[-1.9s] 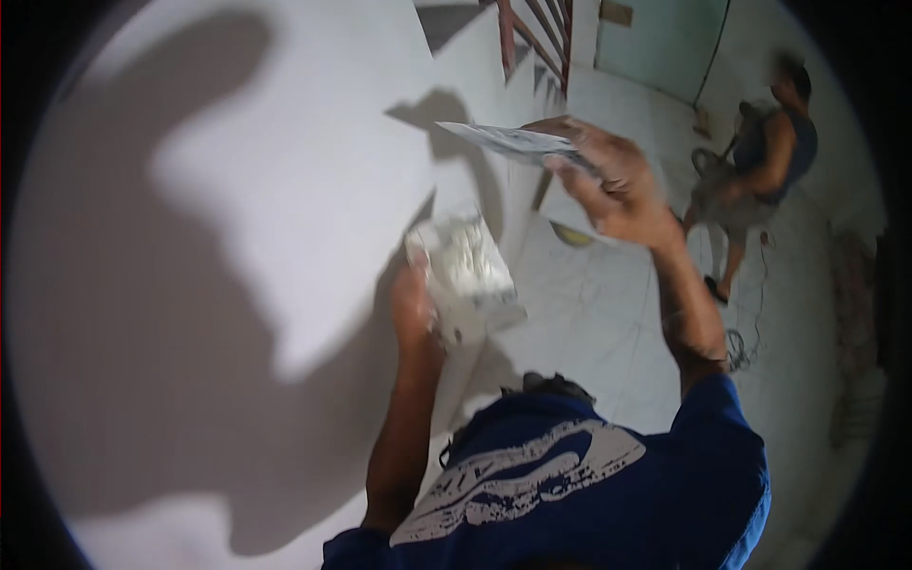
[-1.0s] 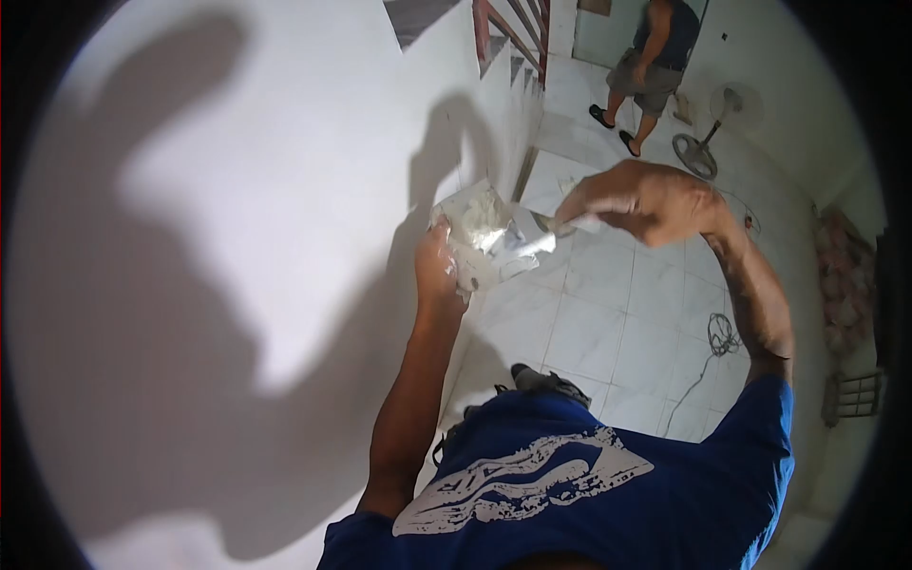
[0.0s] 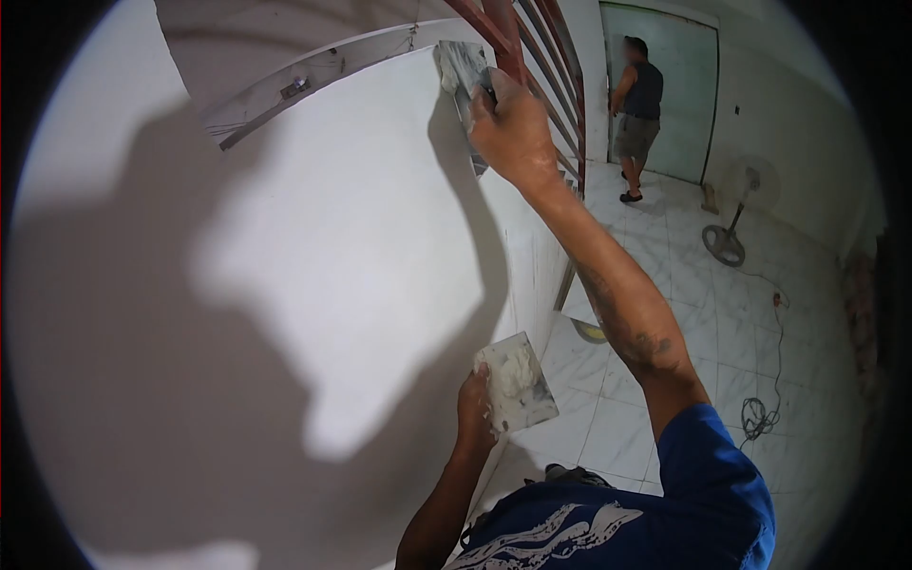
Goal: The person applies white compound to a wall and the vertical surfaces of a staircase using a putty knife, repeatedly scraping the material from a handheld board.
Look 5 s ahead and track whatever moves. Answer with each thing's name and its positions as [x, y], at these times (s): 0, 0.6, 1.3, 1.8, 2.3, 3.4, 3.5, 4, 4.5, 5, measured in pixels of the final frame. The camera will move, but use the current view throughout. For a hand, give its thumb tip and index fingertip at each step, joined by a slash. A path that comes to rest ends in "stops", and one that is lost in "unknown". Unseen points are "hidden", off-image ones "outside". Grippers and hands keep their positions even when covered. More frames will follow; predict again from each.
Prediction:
metal putty knife with black grip: [467, 83] [424, 85] [515, 171] [553, 370] [556, 403] [477, 121] [465, 114] [454, 182] [480, 134] [419, 54]
right hand: [479, 95]/[485, 95] [427, 145]/[434, 94] [522, 180]/[518, 177] [598, 378]/[567, 368] [610, 404]/[567, 400] [483, 147]/[487, 125] [466, 154]/[472, 121] [467, 222]/[472, 182] [466, 148]/[479, 158] [389, 104]/[416, 89]

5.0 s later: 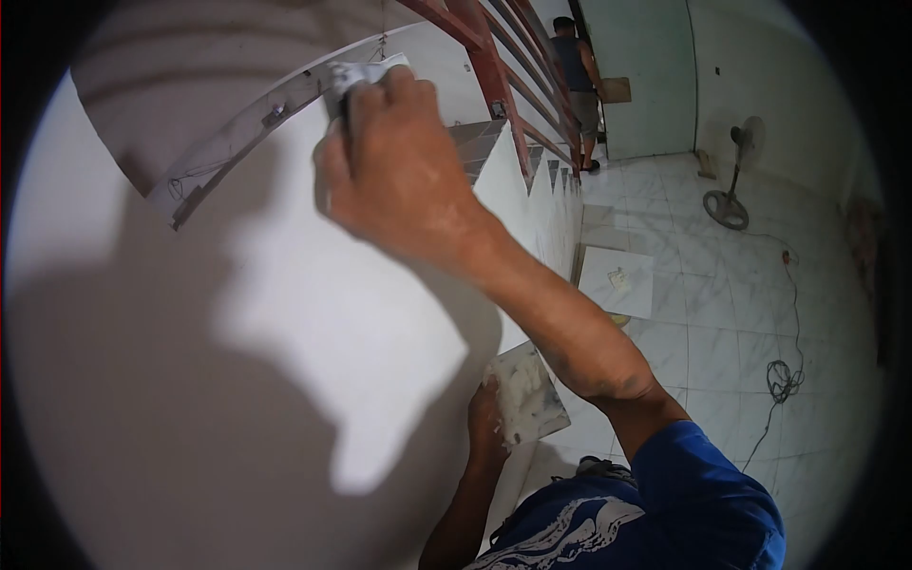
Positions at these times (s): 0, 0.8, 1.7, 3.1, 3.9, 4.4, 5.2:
metal putty knife with black grip: [356, 83] [445, 131] [476, 137] [340, 162] [359, 94] [396, 59] [298, 150]
flat metal board with white compound: [527, 395] [525, 395] [522, 395] [522, 418] [519, 413] [519, 410] [520, 420]
right hand: [336, 143]/[362, 119] [434, 156]/[450, 155] [471, 164]/[478, 161] [378, 233]/[376, 170] [375, 169]/[383, 130] [381, 119]/[404, 94] [340, 223]/[331, 150]

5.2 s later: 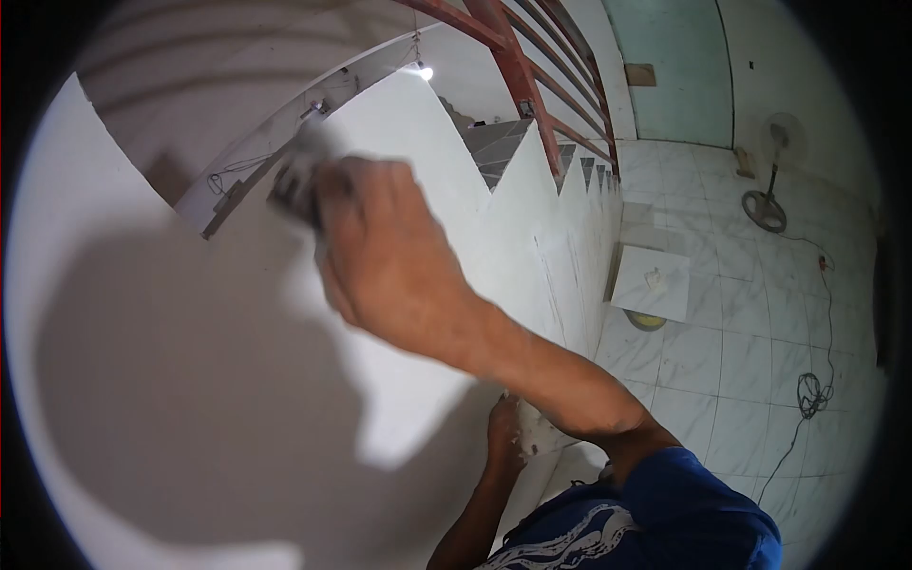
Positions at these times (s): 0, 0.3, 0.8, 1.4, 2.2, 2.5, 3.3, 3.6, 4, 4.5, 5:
metal putty knife with black grip: [302, 174] [475, 165] [392, 162] [317, 96] [442, 111] [432, 112] [480, 164] [356, 225] [485, 165] [279, 288] [556, 229]
flat metal board with white compound: [539, 430] [534, 413] [541, 425] [543, 419] [543, 406] [542, 414] [543, 410] [540, 426] [542, 412] [537, 443] [543, 412]
right hand: [348, 243]/[334, 173] [468, 217]/[484, 169] [398, 212]/[399, 159] [351, 174]/[337, 112] [444, 158]/[454, 98] [422, 146]/[436, 120] [479, 191]/[485, 173] [394, 285]/[377, 225] [484, 188]/[486, 179] [340, 320]/[299, 263] [567, 230]/[558, 219]

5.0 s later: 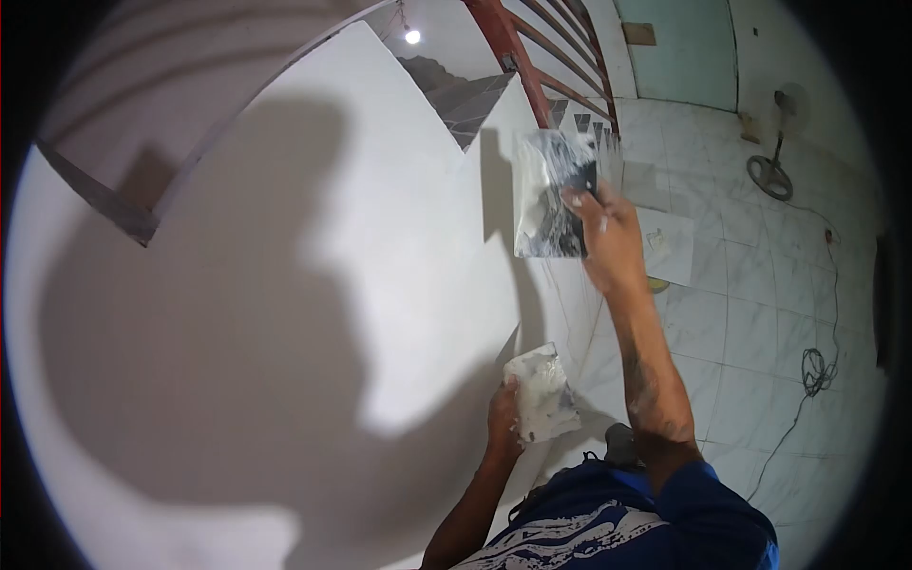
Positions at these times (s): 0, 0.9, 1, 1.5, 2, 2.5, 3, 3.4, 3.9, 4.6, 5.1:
metal putty knife with black grip: [553, 194] [413, 133] [397, 117] [417, 95] [516, 230] [480, 220] [484, 216] [456, 205] [430, 265] [522, 293] [571, 422]
flat metal board with white compound: [543, 393] [523, 392] [522, 394] [526, 402] [529, 406] [521, 407] [524, 407] [525, 408] [525, 409] [522, 411] [542, 399]
left hand: [513, 377]/[534, 372] [494, 393]/[499, 381] [495, 397]/[499, 385] [497, 407]/[501, 392] [504, 415]/[504, 399] [496, 413]/[498, 399] [497, 404]/[504, 394] [498, 398]/[510, 391] [498, 393]/[511, 388] [493, 398]/[514, 391] [520, 391]/[547, 378]
right hand: [565, 195]/[554, 182] [415, 120]/[400, 123] [397, 101]/[382, 105] [437, 80]/[430, 93] [530, 216]/[510, 210] [492, 228]/[483, 217] [493, 230]/[487, 220] [462, 228]/[459, 205] [448, 288]/[432, 262] [540, 306]/[527, 295] [601, 430]/[557, 444]

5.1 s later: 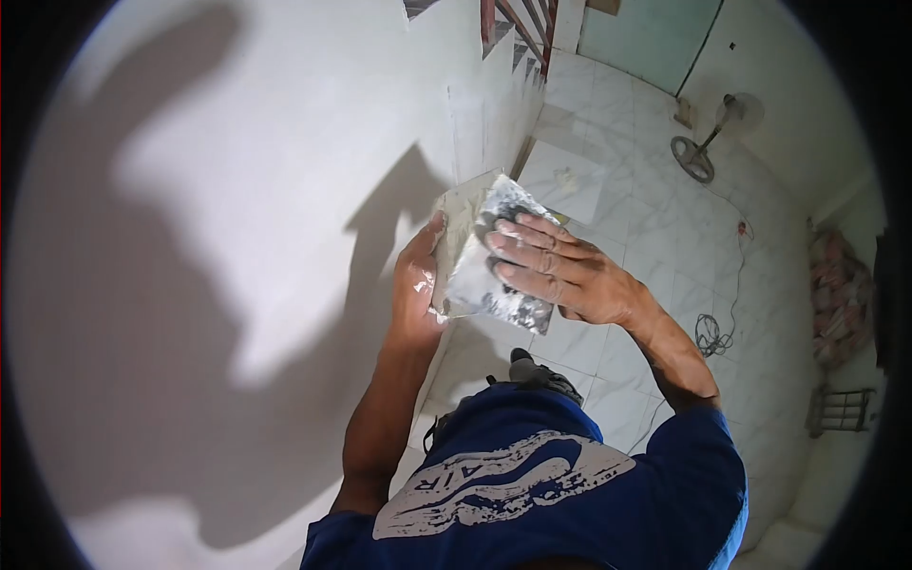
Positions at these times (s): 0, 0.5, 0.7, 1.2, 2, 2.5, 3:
metal putty knife with black grip: [507, 256] [555, 208] [520, 220] [479, 29] outside outside outside
flat metal board with white compound: [462, 235] [462, 215] [454, 224] [443, 223] [448, 223] [447, 224] [444, 230]
left hand: [433, 219]/[469, 210] [422, 181]/[449, 180] [415, 200]/[434, 192] [406, 197]/[430, 198] [410, 197]/[433, 199] [410, 198]/[436, 200] [407, 200]/[430, 205]
right hand: [542, 284]/[496, 274] [587, 235]/[548, 215] [552, 247]/[516, 236] [498, 41]/[491, 44] outside [461, 1]/outside outside

